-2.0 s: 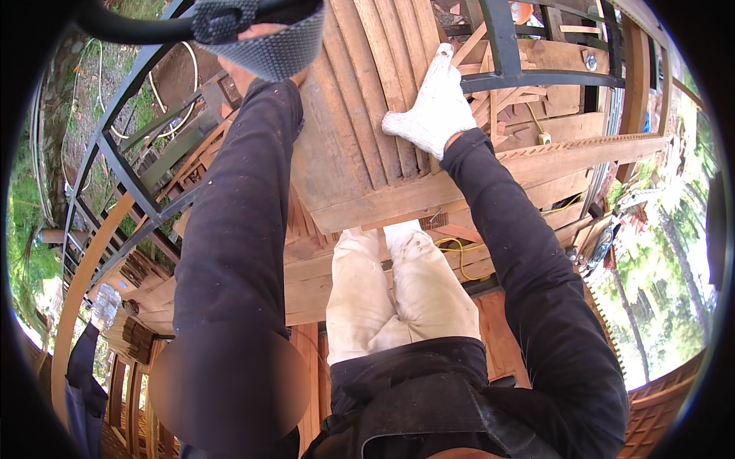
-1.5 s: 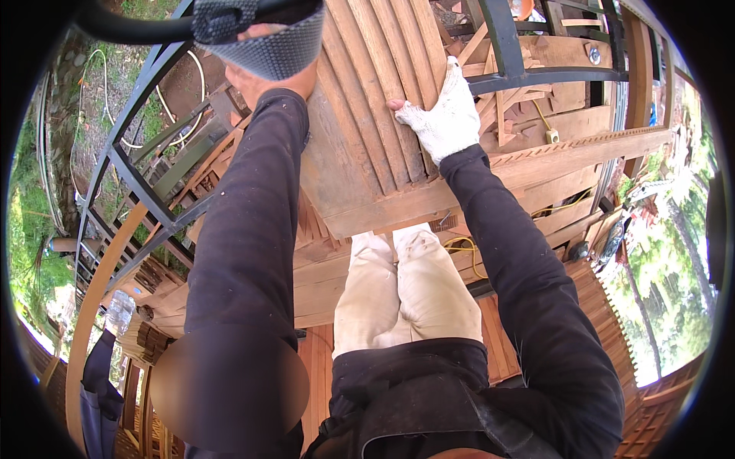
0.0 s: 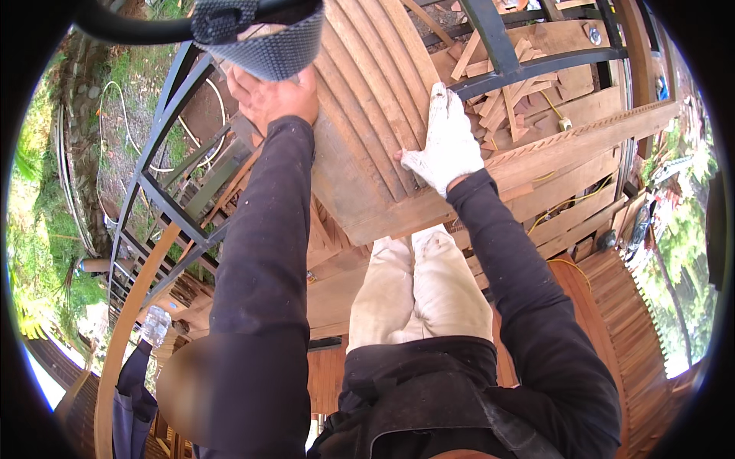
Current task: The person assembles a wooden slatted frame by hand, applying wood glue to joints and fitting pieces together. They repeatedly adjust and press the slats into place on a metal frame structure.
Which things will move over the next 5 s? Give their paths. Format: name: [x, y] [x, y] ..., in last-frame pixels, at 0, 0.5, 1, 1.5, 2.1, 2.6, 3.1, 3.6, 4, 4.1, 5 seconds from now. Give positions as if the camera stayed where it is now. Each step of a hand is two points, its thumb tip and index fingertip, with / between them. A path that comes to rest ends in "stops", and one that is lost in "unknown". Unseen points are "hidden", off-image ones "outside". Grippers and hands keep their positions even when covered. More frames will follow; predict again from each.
wooden louvered frame: [367, 126] [369, 132] [379, 127] [366, 113] [354, 109] [370, 115] [367, 110] [364, 113] [358, 108] [358, 107] [360, 118]
thin wooden slat: [413, 71] [414, 71] [430, 78] [416, 65] [414, 68] [424, 68] [419, 65] [421, 68] [417, 62] [417, 64] [426, 69]
right hand: [399, 153]/[444, 87] [404, 146]/[444, 80] [440, 131]/[446, 120] [411, 129]/[449, 118] [427, 110]/[442, 110] [414, 131]/[435, 110] [420, 129]/[443, 102] [404, 174]/[414, 140] [426, 140]/[461, 111] [425, 139]/[459, 114] [433, 149]/[457, 133]

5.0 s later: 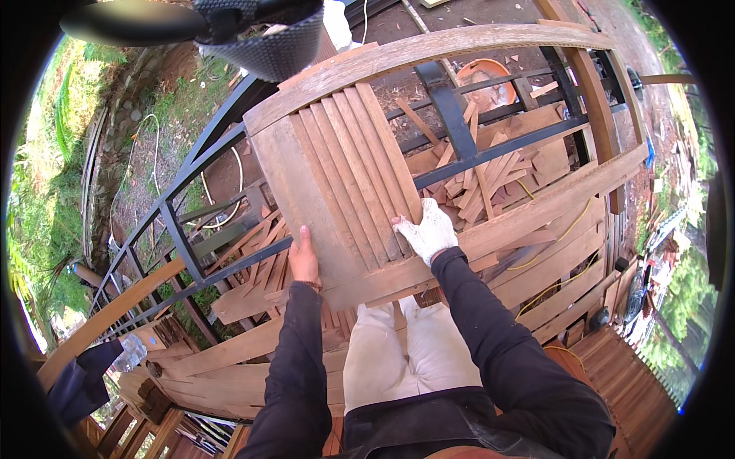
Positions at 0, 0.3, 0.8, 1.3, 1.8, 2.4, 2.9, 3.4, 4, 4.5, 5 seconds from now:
wooden louvered frame: [345, 195] [351, 191] [388, 188] [391, 187] [375, 181] [365, 177] [333, 187] [328, 191] [326, 186] [341, 188] [341, 189]
thin wooden slat: [390, 155] [402, 162] [428, 151] [387, 162] [387, 162] [387, 162] [387, 162] [387, 162] [387, 162] [387, 162] [379, 156]
left hand: [301, 228]/[308, 225] [309, 227]/[315, 224] [343, 220]/[343, 220] [341, 217]/[343, 217] [341, 228]/[346, 227] [321, 221]/[329, 223] [294, 231]/[302, 230] [288, 229]/[300, 229] [289, 229]/[299, 229] [298, 225]/[298, 228] [304, 223]/[302, 230]
right hand: [397, 221]/[420, 210] [402, 219]/[429, 210] [431, 210]/[462, 194] [463, 272]/[476, 262] [452, 281]/[456, 268] [444, 290]/[448, 274] [414, 297]/[429, 279] [413, 264]/[403, 261] [420, 264]/[405, 260] [437, 293]/[439, 290] [378, 198]/[407, 180]

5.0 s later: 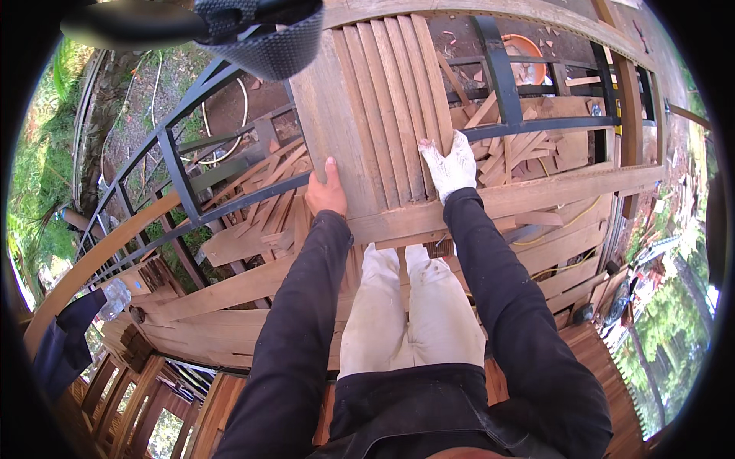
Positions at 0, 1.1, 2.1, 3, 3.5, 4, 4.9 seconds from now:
wooden louvered frame: [379, 126] [385, 140] [381, 133] [381, 135] [375, 141] [377, 138] [382, 149]
thin wooden slat: [435, 98] [438, 103] [447, 110] [447, 110] [447, 110] [447, 110] [441, 113]
right hand: [422, 143]/[451, 131] [422, 164]/[463, 122] [402, 173]/[401, 139] [374, 243]/[381, 204] [373, 238]/[391, 202] [388, 250]/[392, 227] [409, 170]/[457, 132]

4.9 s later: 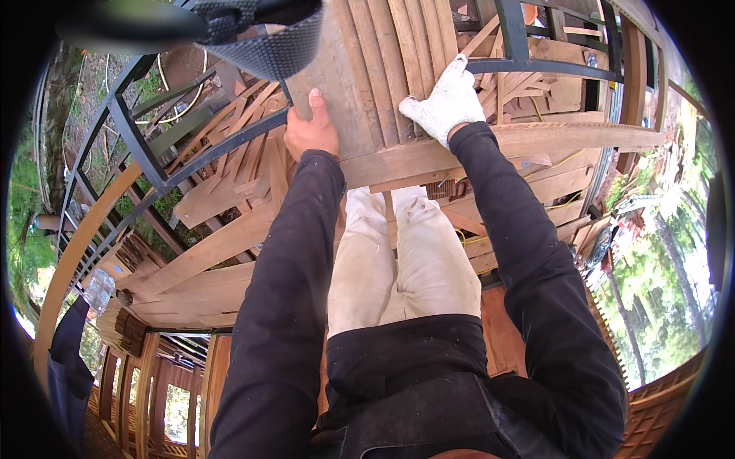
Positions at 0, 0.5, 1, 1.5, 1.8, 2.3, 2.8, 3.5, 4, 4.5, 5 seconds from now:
wooden louvered frame: [373, 75] [372, 71] [369, 52] [366, 50] [364, 57] [362, 54] [370, 51] [362, 34] stops
thin wooden slat: [394, 52] [394, 52] [394, 52] [407, 22] [408, 16] [407, 20] [410, 23] [393, 10] [399, 10] [406, 13] [407, 5]
thin wooden slat: [447, 37] [444, 28] [447, 21] [447, 16] [448, 13] [450, 14] [447, 18] [441, 7] [440, 8] [443, 13] [445, 6]
left hand: [316, 89]/[307, 101] [318, 84]/[307, 97] [325, 83]/[311, 100] [326, 83]/[310, 102] [327, 82]/[309, 100] [330, 80]/[311, 98] [325, 86]/[302, 94] [417, 72]/[396, 84] [427, 78]/[409, 91] [430, 74]/[415, 86] [434, 72]/[420, 82]
right hand: [405, 98]/[461, 59] [404, 90]/[457, 56] [407, 100]/[473, 54] [415, 97]/[468, 52] [420, 93]/[468, 51] [415, 95]/[471, 49] [419, 94]/[468, 51] [403, 111]/[460, 55] [407, 108]/[451, 55] [408, 105]/[448, 51] [416, 89]/[418, 66]

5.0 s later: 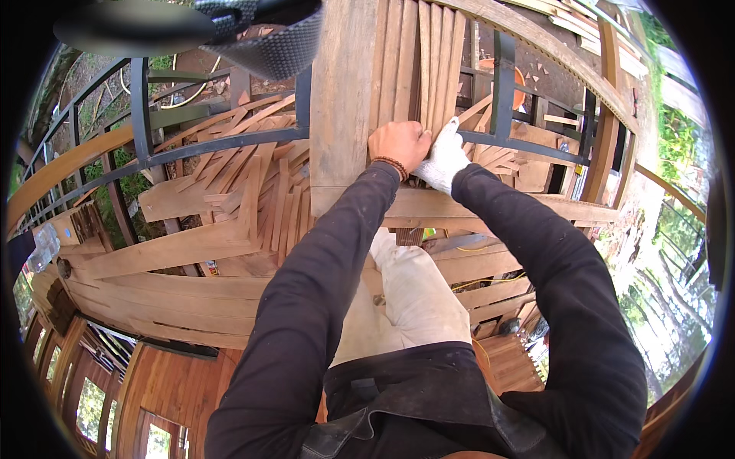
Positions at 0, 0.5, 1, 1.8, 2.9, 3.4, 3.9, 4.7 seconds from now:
thin wooden slat: [425, 71] [418, 81] [403, 88] [389, 88] [354, 79] [314, 109] hidden hidden
thin wooden slat: [454, 80] [453, 91] [446, 92] [439, 89] [441, 94] [444, 99] stops
left hand: [429, 134]/[414, 141] [421, 150]/[402, 156] [405, 158]/[386, 169] [399, 157]/[377, 167] [335, 118]/[338, 143] [306, 189]/[321, 200] [398, 143]/[391, 139] [373, 113]/[361, 103]
right hand: [408, 147]/[413, 128] [428, 165]/[458, 134] [435, 169]/[442, 159] [428, 172]/[438, 161] [427, 169]/[437, 162] [432, 167]/[441, 162] stops

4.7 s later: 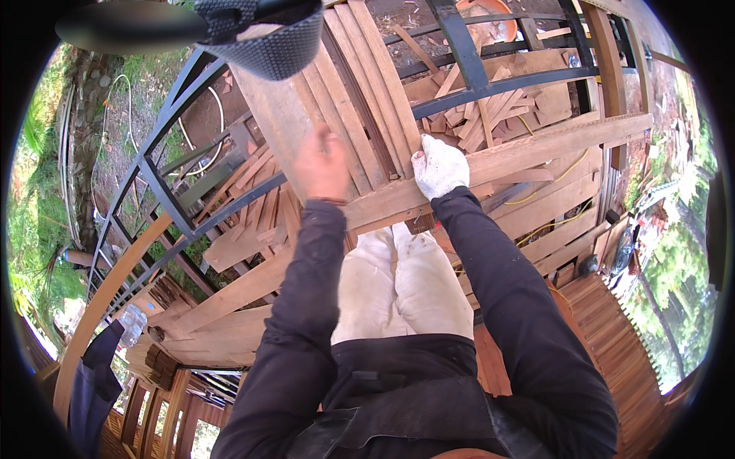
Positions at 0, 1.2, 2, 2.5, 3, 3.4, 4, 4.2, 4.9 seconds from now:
thin wooden slat: [348, 111] [339, 95] [299, 121] [485, 155] stops
left hand: [331, 135]/[320, 131] [303, 132]/[283, 144] [304, 132]/[285, 141] [301, 134]/[281, 144] stops
right hand: [419, 153]/[425, 142] [343, 164]/[382, 140] [309, 169]/[321, 163] [470, 210]/[495, 189] [423, 135]/[429, 125] [403, 132]/[413, 119] [401, 135]/[405, 130] [404, 131]/[406, 129] [407, 132]/[410, 129]

